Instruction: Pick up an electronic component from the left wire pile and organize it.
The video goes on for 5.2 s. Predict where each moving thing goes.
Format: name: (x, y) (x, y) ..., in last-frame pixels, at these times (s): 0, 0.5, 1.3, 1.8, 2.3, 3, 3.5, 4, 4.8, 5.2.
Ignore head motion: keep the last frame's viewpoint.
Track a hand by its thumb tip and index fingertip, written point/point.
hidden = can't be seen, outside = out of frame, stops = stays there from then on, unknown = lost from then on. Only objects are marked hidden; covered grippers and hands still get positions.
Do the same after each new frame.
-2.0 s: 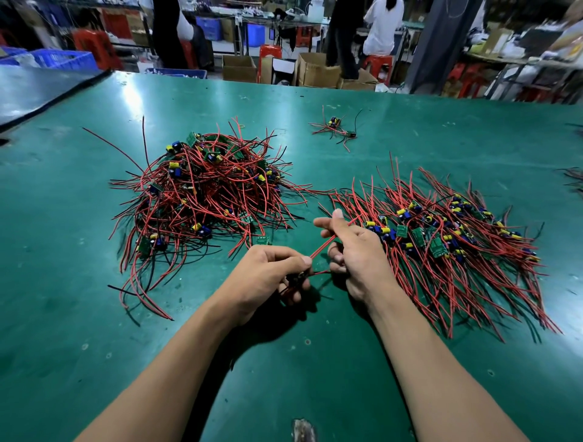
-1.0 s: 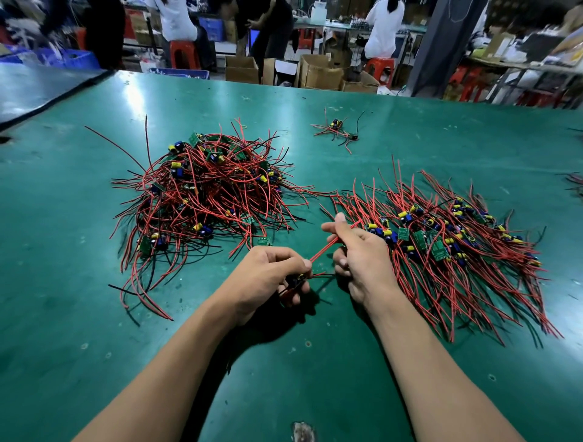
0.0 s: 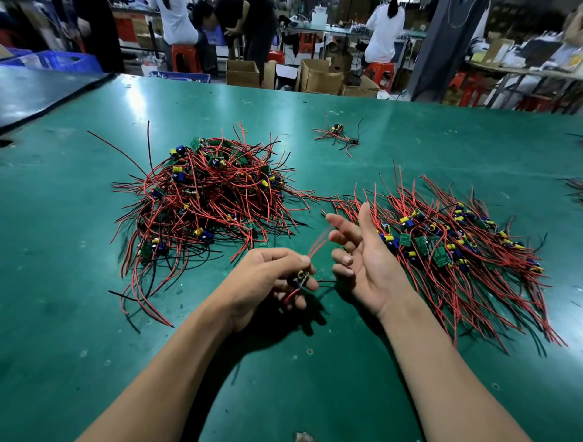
small circuit board with red and black wires: (299, 278) (274, 232) (305, 250) (315, 272) (312, 282) (300, 280) (299, 288) (294, 284) (295, 287) (297, 288)
left hand: (309, 260)/(312, 272) (269, 212)/(273, 218) (301, 237)/(315, 247) (315, 262)/(311, 258) (320, 261)/(327, 269) (307, 266)/(310, 272) (318, 273)/(315, 280) (310, 263)/(315, 268) (314, 268)/(316, 275) (317, 270)/(318, 277)
right hand: (364, 205)/(327, 218) (279, 267)/(296, 260) (312, 236)/(317, 258) (307, 233)/(299, 242) (312, 226)/(297, 245) (297, 234)/(288, 250) (347, 212)/(318, 233) (302, 237)/(290, 250) (335, 212)/(316, 234) (333, 220)/(309, 235)

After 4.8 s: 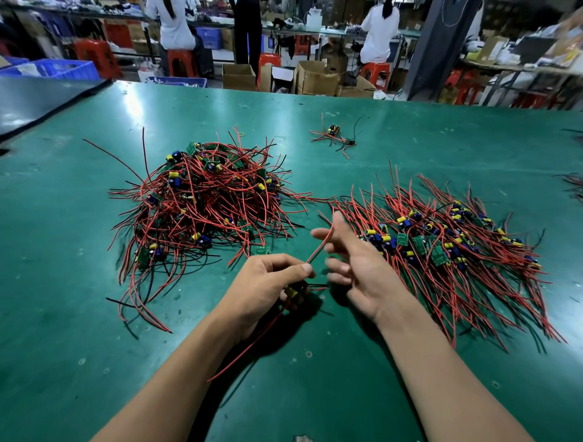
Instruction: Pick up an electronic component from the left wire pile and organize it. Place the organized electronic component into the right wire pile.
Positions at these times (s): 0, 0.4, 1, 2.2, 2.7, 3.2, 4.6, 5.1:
small circuit board with red and black wires: (293, 291) (295, 292) (297, 291) (349, 249) hidden hidden hidden hidden
small circuit board with red and black wires: (261, 250) (261, 250) (261, 250) (263, 253) (270, 259) (288, 250) (307, 292) (299, 294)
left hand: (311, 271)/(313, 279) (314, 273)/(315, 280) (314, 273)/(316, 280) (261, 255)/(262, 244) (274, 264)/(274, 248) (283, 262)/(286, 245) (310, 275)/(320, 279) (306, 275)/(323, 272)
right hand: (332, 215)/(313, 237) (330, 223)/(307, 238) (350, 215)/(316, 212) (348, 232)/(363, 209) (314, 252)/(311, 251) (320, 235)/(311, 249) (308, 249)/(301, 251) (298, 254)/(290, 280)

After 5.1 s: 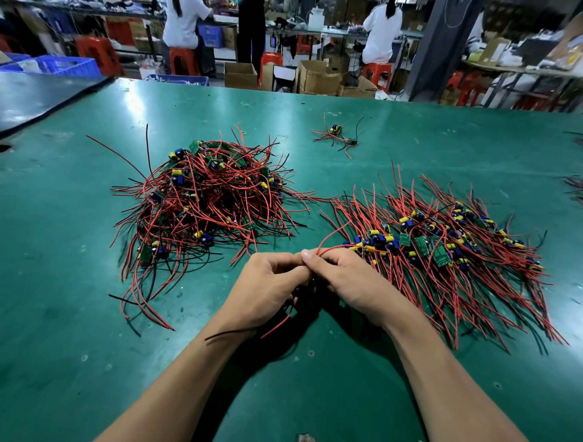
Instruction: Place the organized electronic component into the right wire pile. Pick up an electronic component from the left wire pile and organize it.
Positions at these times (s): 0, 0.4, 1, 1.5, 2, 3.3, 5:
small circuit board with red and black wires: (302, 292) (303, 293) (297, 292) (296, 298) (293, 300) (302, 296) (301, 258)
left hand: (307, 273)/(325, 271) (313, 278)/(319, 286) (307, 261)/(316, 267) (312, 271)/(316, 281) (308, 269)/(311, 279) (317, 273)/(319, 288) unknown
right hand: (300, 252)/(292, 278) (318, 233)/(305, 249) (309, 229)/(291, 263) (315, 234)/(297, 256) (325, 219)/(303, 246) (352, 211)/(332, 240) (302, 238)/(304, 251)

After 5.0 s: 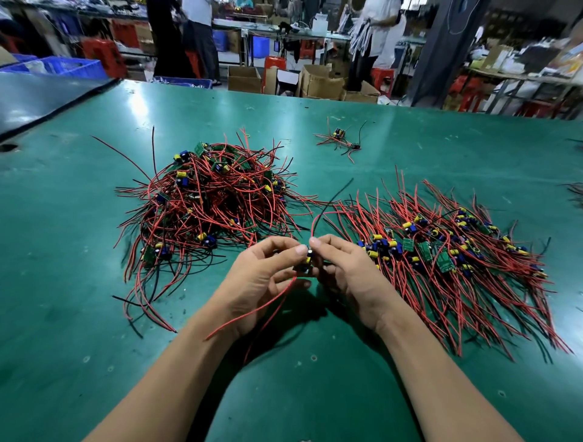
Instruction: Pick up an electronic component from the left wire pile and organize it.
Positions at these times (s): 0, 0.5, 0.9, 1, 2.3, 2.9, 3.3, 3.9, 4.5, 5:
small circuit board with red and black wires: (305, 262) (305, 263) (304, 268) (306, 270) (298, 285) (302, 291) (295, 290) (298, 294) (292, 294) (294, 299)
right hand: (306, 243)/(308, 256) (309, 247)/(304, 253) (307, 247)/(303, 244) (305, 249)/(299, 246) (302, 236)/(277, 250) (319, 234)/(298, 252) (312, 229)/(295, 247) (327, 228)/(312, 244) (297, 249)/(290, 257) (340, 220)/(329, 246)

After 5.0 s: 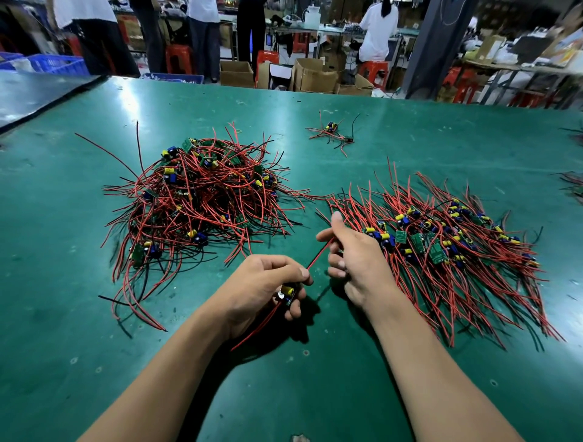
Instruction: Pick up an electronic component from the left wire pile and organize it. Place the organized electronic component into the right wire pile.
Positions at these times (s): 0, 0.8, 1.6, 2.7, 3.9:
small circuit board with red and black wires: (286, 293) (294, 273) (340, 232) hidden hidden
small circuit board with red and black wires: (241, 224) (241, 224) (241, 224) (253, 229) (303, 256)
left hand: (309, 276)/(310, 286) (283, 232)/(306, 254) (268, 232)/(275, 230) (253, 250)/(247, 253) (292, 271)/(285, 275)
right hand: (332, 213)/(321, 239) (320, 216)/(303, 237) (337, 236)/(340, 216) (327, 232)/(331, 269) (306, 246)/(306, 242)

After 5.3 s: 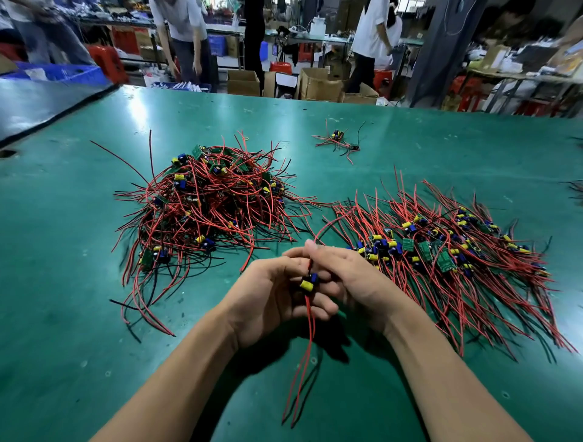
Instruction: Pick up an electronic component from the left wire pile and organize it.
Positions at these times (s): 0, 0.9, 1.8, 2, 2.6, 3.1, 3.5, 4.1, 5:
small circuit board with red and black wires: (309, 283) (308, 282) (311, 297) (309, 295) (305, 290) (296, 284) (303, 286) stops
left hand: (312, 273)/(332, 274) (307, 268)/(320, 270) (320, 277)/(336, 275) (319, 281)/(333, 287) (315, 277)/(324, 285) (306, 267)/(314, 274) (315, 274)/(321, 282) (309, 268)/(315, 276) (311, 263)/(321, 274)
right hand: (303, 241)/(284, 258) (301, 244)/(287, 260) (294, 248)/(289, 292) (300, 249)/(291, 300) (325, 228)/(300, 254) (299, 242)/(278, 257) (340, 221)/(309, 236) (301, 239)/(278, 259) (354, 213)/(317, 231)

